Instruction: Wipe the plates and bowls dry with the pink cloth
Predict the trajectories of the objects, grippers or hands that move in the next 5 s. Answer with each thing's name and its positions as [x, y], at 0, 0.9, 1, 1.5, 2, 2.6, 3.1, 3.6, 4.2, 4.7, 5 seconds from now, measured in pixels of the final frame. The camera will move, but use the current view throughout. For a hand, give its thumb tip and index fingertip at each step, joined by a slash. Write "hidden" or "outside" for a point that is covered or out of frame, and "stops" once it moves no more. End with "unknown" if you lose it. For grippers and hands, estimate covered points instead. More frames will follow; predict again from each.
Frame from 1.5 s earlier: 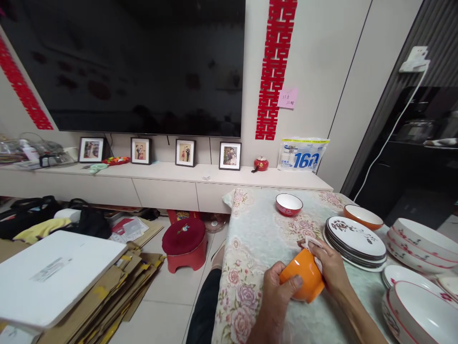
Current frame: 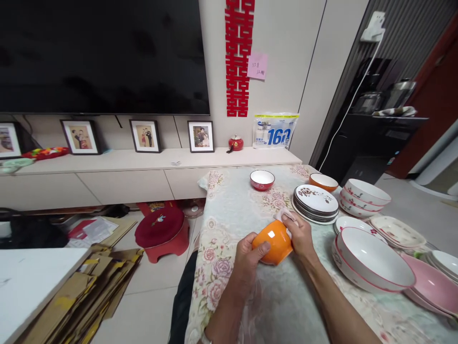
orange bowl with white inside: [273, 243] [261, 239] [260, 240] [272, 235] [272, 243] [273, 240] [276, 239] [276, 229] [258, 229] [268, 237] [262, 233]
pink cloth: [288, 220] [266, 228] [265, 228] [293, 228] [283, 225] [284, 220] [292, 216] [302, 218] [272, 235] stops
left hand: [269, 243]/[264, 246] [268, 238]/[264, 238] [268, 238]/[265, 239] [262, 238]/[264, 231] [267, 240]/[260, 246] [265, 241]/[260, 246] [265, 235]/[265, 233] unknown
right hand: [282, 217]/[278, 218] [271, 226]/[264, 216] [269, 231]/[262, 219] [285, 212]/[278, 216] [281, 220]/[276, 218] [286, 216]/[278, 215] [292, 215]/[288, 213] [297, 212]/[296, 209] [273, 230]/[267, 230] [275, 224]/[271, 217] [261, 241]/[259, 249]

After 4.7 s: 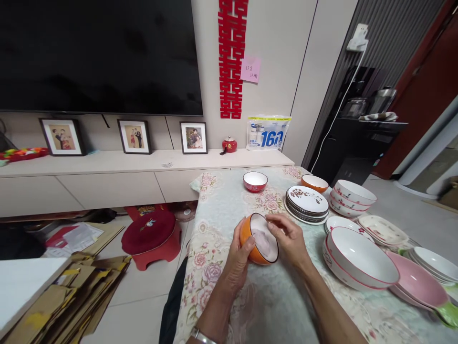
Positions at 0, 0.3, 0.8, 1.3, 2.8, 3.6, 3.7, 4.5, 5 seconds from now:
orange bowl with white inside: [259, 239] [253, 236] [249, 233] [249, 231] [253, 226] [251, 229] [250, 229] [253, 231] [262, 237]
pink cloth: [264, 240] [261, 239] [262, 255] [256, 256] [260, 246] [256, 255] [256, 255] [262, 249] [287, 239]
left hand: [253, 236]/[247, 218] [258, 241]/[244, 217] [245, 231]/[233, 220] [245, 232]/[234, 217] [251, 234]/[236, 217] [243, 228]/[236, 217] [244, 229]/[236, 217] [239, 228]/[243, 216] [240, 229]/[249, 224]
right hand: [266, 226]/[263, 218] [252, 244]/[250, 252] [256, 264]/[253, 260] [257, 259]/[245, 256] [249, 248]/[250, 250] [257, 256]/[243, 252] [260, 254]/[246, 251] [249, 254]/[250, 253] [278, 222]/[275, 221]

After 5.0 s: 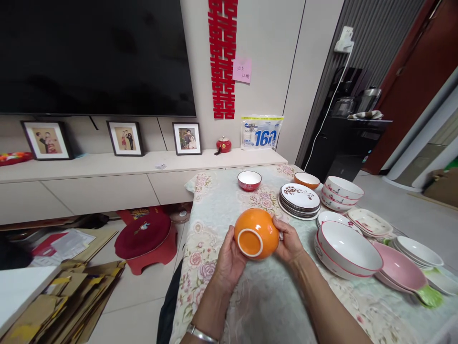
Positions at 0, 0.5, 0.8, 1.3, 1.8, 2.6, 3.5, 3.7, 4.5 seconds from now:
orange bowl with white inside: [256, 234] [255, 234] [252, 236] [262, 241] [254, 236] [264, 236] [258, 242] [260, 236] [254, 245]
pink cloth: [280, 234] [278, 217] [259, 223] [272, 219] [262, 219] [284, 224] [265, 219] [280, 227] [256, 227]
left hand: [235, 227]/[243, 222] [247, 233]/[246, 229] [251, 236]/[248, 233] [261, 247]/[250, 250] [256, 240]/[248, 243] [252, 241]/[255, 231] [258, 244]/[251, 247] [252, 243]/[251, 238] [255, 241]/[251, 243]
right hand: [271, 219]/[268, 218] [272, 214]/[270, 206] [271, 224]/[256, 217] [272, 213]/[268, 211] [267, 219]/[262, 213] [277, 210]/[271, 213] [269, 217]/[264, 212] [274, 214]/[270, 213] [262, 228]/[256, 224]

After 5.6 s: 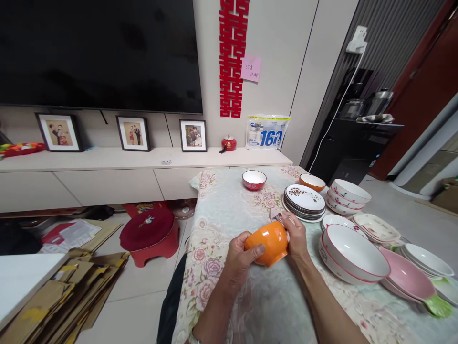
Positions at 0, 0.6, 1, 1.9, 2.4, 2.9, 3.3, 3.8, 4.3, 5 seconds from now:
orange bowl with white inside: [267, 244] [263, 236] [252, 229] [256, 232] [257, 224] [252, 233] [255, 233] [253, 231] [248, 228] [249, 227]
pink cloth: [281, 220] [277, 214] [269, 214] [281, 244] [272, 227] [260, 235] [257, 235] [262, 238] [258, 251] [256, 248]
left hand: [264, 245]/[256, 247] [259, 241]/[255, 239] [242, 227]/[247, 220] [236, 223]/[245, 220] [250, 227]/[244, 217] [247, 227]/[245, 215] [246, 226]/[247, 215] [257, 235]/[243, 215] [242, 228]/[234, 215] [243, 227]/[238, 215]
right hand: [281, 215]/[278, 218] [277, 214]/[271, 210] [273, 218]/[269, 208] [272, 223]/[267, 217] [260, 229]/[260, 223] [265, 225]/[260, 234] [265, 226]/[262, 213] [252, 239]/[247, 242] [248, 263]/[238, 245] [246, 254]/[236, 242]

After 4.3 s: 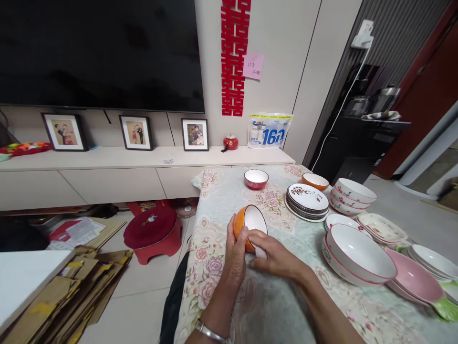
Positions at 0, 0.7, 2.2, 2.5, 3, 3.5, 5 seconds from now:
pink cloth: [260, 250] [258, 247] [260, 249] [268, 239] [263, 243] [260, 248] [265, 241]
left hand: [244, 227]/[236, 213] [245, 226]/[240, 214] [242, 224]/[245, 216] [258, 233]/[246, 215] [254, 230]/[245, 214] [245, 225]/[246, 216] [256, 231]/[244, 214]
right hand: [250, 263]/[239, 244] [248, 253]/[238, 241] [257, 253]/[247, 249] [252, 242]/[248, 235] [252, 247]/[249, 245] [254, 251]/[245, 246] [252, 245]/[248, 239]

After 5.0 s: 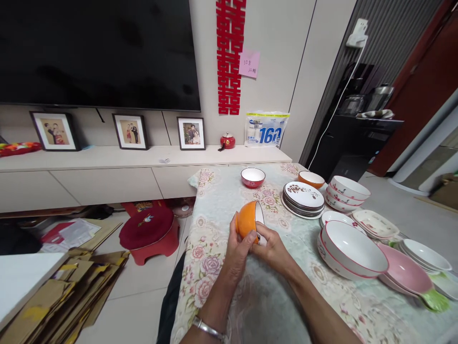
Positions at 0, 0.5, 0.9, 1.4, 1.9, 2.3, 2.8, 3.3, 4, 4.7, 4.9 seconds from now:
orange bowl with white inside: [250, 221] [253, 221] [252, 224] [250, 224] [261, 231] [261, 230] [257, 240] stops
pink cloth: [262, 239] [263, 240] [258, 247] [275, 220] [275, 208] [269, 211] [262, 215] stops
left hand: [253, 229]/[240, 212] [256, 232]/[238, 213] [242, 224]/[242, 216] [243, 224]/[240, 213] [249, 229]/[253, 218] [255, 234]/[248, 213] [257, 237]/[249, 222] [248, 227]/[243, 217] [252, 232]/[244, 220] [255, 237]/[249, 220] [249, 230]/[243, 218]
right hand: [249, 243]/[245, 237] [251, 240]/[250, 242] [251, 249]/[246, 248] [274, 221]/[274, 215] [277, 214]/[271, 206] [265, 225]/[265, 215] [272, 228]/[262, 215] [265, 228]/[263, 216] [269, 225]/[266, 213] [271, 229]/[264, 214] [265, 226]/[263, 215]

